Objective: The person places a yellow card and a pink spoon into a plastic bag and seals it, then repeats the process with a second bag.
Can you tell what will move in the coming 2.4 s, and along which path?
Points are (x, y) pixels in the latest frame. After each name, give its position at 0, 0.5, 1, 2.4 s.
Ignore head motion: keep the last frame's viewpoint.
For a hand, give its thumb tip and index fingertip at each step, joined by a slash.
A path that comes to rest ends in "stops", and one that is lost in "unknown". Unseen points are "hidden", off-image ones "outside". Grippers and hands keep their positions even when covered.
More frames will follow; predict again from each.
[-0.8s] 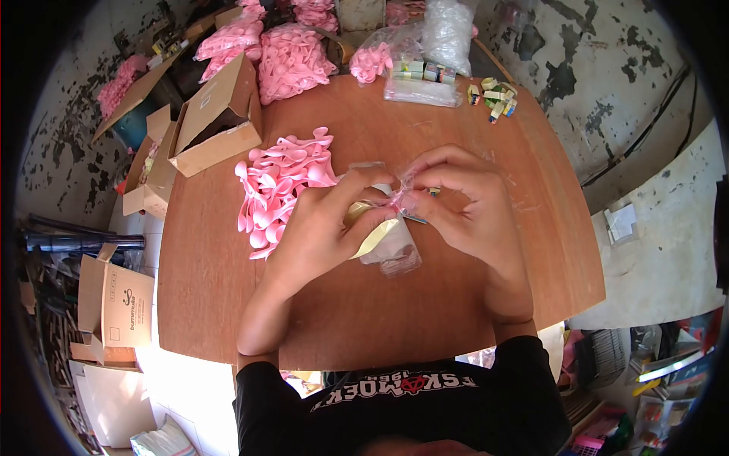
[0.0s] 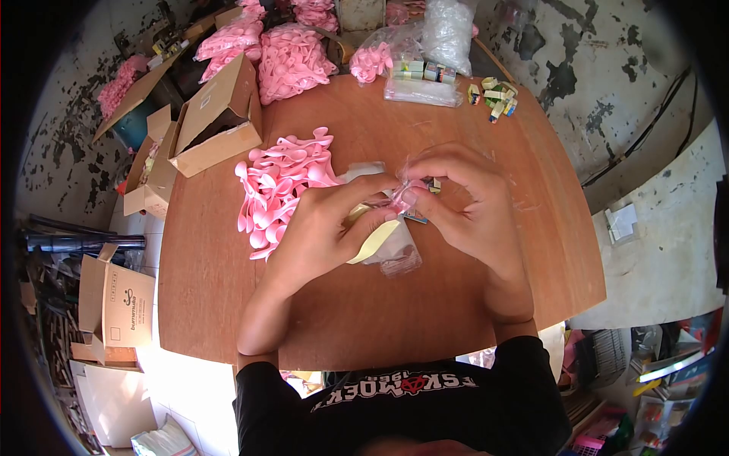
pink plastic spoon: (398, 202) (401, 205) (403, 210) (404, 183)
yellow card: (371, 236) (376, 235) (380, 235) (359, 219)
small clear plastic bag: (402, 192) (403, 194) (397, 198) (404, 173)
left hand: (391, 212)/(391, 181) (390, 214)/(395, 188) (390, 221)/(394, 199) (384, 217)/(382, 169)
right hand: (414, 191)/(413, 172) (415, 188)/(414, 170) (410, 193)/(410, 182) (442, 167)/(442, 155)

